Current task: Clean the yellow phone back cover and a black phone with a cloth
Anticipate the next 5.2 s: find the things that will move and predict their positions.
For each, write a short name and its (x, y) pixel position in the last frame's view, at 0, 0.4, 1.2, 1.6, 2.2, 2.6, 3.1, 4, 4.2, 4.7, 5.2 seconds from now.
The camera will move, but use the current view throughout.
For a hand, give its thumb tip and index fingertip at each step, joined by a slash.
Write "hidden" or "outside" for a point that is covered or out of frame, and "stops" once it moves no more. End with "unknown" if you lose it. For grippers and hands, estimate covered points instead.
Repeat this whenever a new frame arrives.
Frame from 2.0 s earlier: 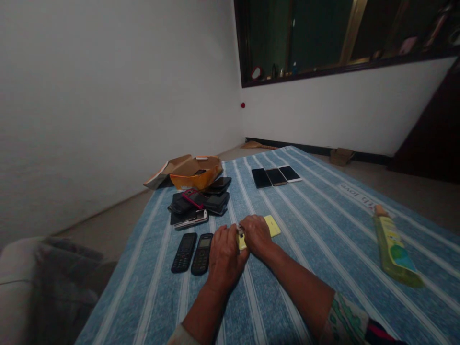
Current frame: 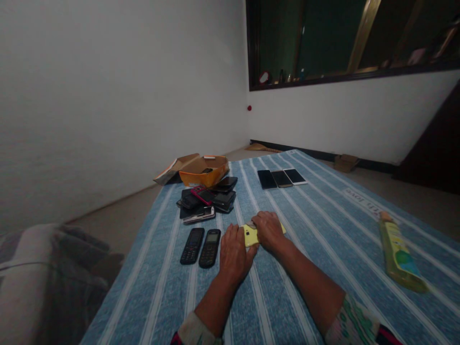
small whitish cleaning cloth: (253, 223) (253, 223) (259, 222) (268, 221) (260, 228) (268, 229) (268, 226) (271, 233) (262, 225) (246, 228) (246, 226)
right hand: (257, 224)/(254, 226) (255, 224)/(253, 225) (264, 221)/(259, 224) (272, 220)/(268, 221) (265, 234)/(261, 226) (274, 235)/(268, 226) (275, 229)/(268, 221) (279, 238)/(270, 229) (265, 231)/(259, 226) (245, 229)/(244, 229) (247, 224)/(243, 223)

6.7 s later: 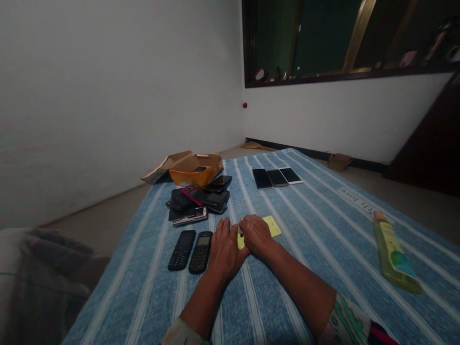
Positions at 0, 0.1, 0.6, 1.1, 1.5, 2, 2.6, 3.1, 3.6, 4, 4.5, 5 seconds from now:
small whitish cleaning cloth: (241, 231) (241, 231) (239, 229) (238, 230) (237, 230) (247, 228) (258, 226) (257, 224) (268, 227) (260, 222) (241, 228) (243, 227)
right hand: (244, 229)/(241, 231) (244, 231)/(241, 231) (241, 228)/(239, 229) (242, 230)/(237, 232) (243, 231)/(237, 232) (239, 231)/(236, 232) (258, 222)/(256, 224) (257, 225)/(253, 225) (274, 236)/(267, 228) (261, 223)/(257, 223) (243, 230)/(239, 231) (246, 228)/(240, 231)

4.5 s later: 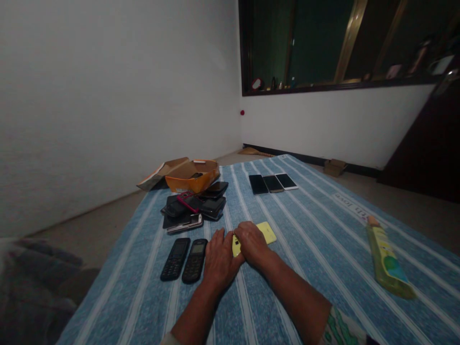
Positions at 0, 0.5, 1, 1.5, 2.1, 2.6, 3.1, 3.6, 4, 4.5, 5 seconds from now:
small whitish cleaning cloth: (237, 235) (238, 235) (237, 234) (244, 230) (238, 236) (243, 233) (244, 235) (254, 240) (262, 236) (240, 242) (259, 237)
right hand: (239, 237)/(235, 238) (242, 235)/(236, 238) (241, 236)/(237, 238) (245, 235)/(243, 238) (239, 238)/(236, 241) (244, 238)/(240, 237) (247, 243)/(240, 238) (257, 255)/(246, 246) (269, 244)/(257, 239) (242, 255)/(236, 258) (262, 244)/(254, 248)

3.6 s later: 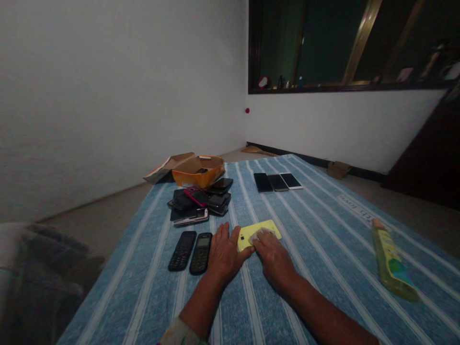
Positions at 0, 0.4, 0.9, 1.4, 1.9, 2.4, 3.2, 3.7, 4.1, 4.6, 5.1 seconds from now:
small whitish cleaning cloth: (259, 236) (267, 232) (245, 237) (263, 233) (242, 242) (265, 233) (264, 227) (256, 232) (264, 225) (262, 225) (268, 219)
right hand: (262, 250)/(251, 242) (273, 241)/(262, 236) (247, 250)/(241, 252) (266, 240)/(259, 244) (244, 252)/(241, 258) (270, 240)/(259, 243) (269, 232)/(259, 228) (265, 238)/(253, 232) (269, 227)/(260, 222) (266, 226)/(257, 224) (271, 220)/(264, 214)

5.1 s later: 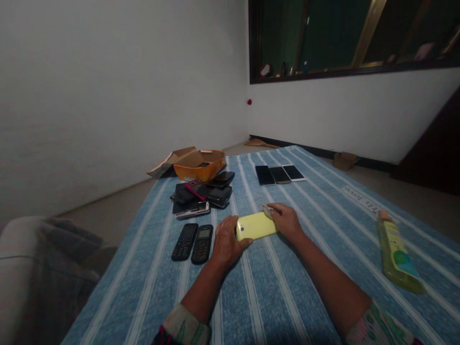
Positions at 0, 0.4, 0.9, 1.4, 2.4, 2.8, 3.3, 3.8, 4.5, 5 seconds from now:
small whitish cleaning cloth: (268, 211) (272, 207) (271, 213) (268, 222) (263, 230) (252, 229) (243, 228) (256, 224) (247, 233) (246, 237)
left hand: (248, 240)/(242, 219) (244, 234)/(238, 212) (238, 226)/(240, 223) (241, 229)/(242, 231) (251, 253)/(251, 231) (252, 250)/(245, 219) (251, 245)/(241, 215) (252, 250)/(245, 219) (251, 249)/(247, 221) (248, 249)/(248, 225)
right hand: (271, 212)/(264, 206) (272, 208)/(270, 201) (275, 214)/(267, 210) (275, 222)/(263, 224) (270, 231)/(264, 235) (257, 228)/(253, 232) (242, 237)/(235, 237) (261, 224)/(256, 227) (252, 240)/(245, 239) (248, 245)/(237, 239)

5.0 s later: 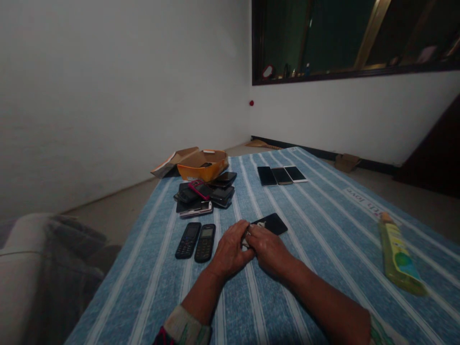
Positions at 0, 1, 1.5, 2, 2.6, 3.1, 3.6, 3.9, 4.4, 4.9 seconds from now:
small whitish cleaning cloth: (249, 237) (251, 235) (250, 233) (253, 229) (253, 229) (255, 227) (255, 228) (249, 232) (249, 238) (249, 238)
left hand: (250, 248)/(251, 224) (254, 251)/(251, 225) (250, 249)/(252, 226) (250, 247)/(249, 222) (251, 248)/(251, 233) (253, 245)/(254, 237) (251, 242)/(254, 241) (249, 241)/(253, 243) (247, 241)/(253, 243) (246, 239)/(249, 244)
right hand: (250, 244)/(239, 238) (253, 247)/(250, 256) (248, 247)/(242, 250) (251, 246)/(244, 251) (250, 247)/(242, 250) (250, 246)/(240, 248) (251, 246)/(236, 242) (250, 243)/(240, 241) (252, 242)/(245, 241) (252, 241)/(248, 245)

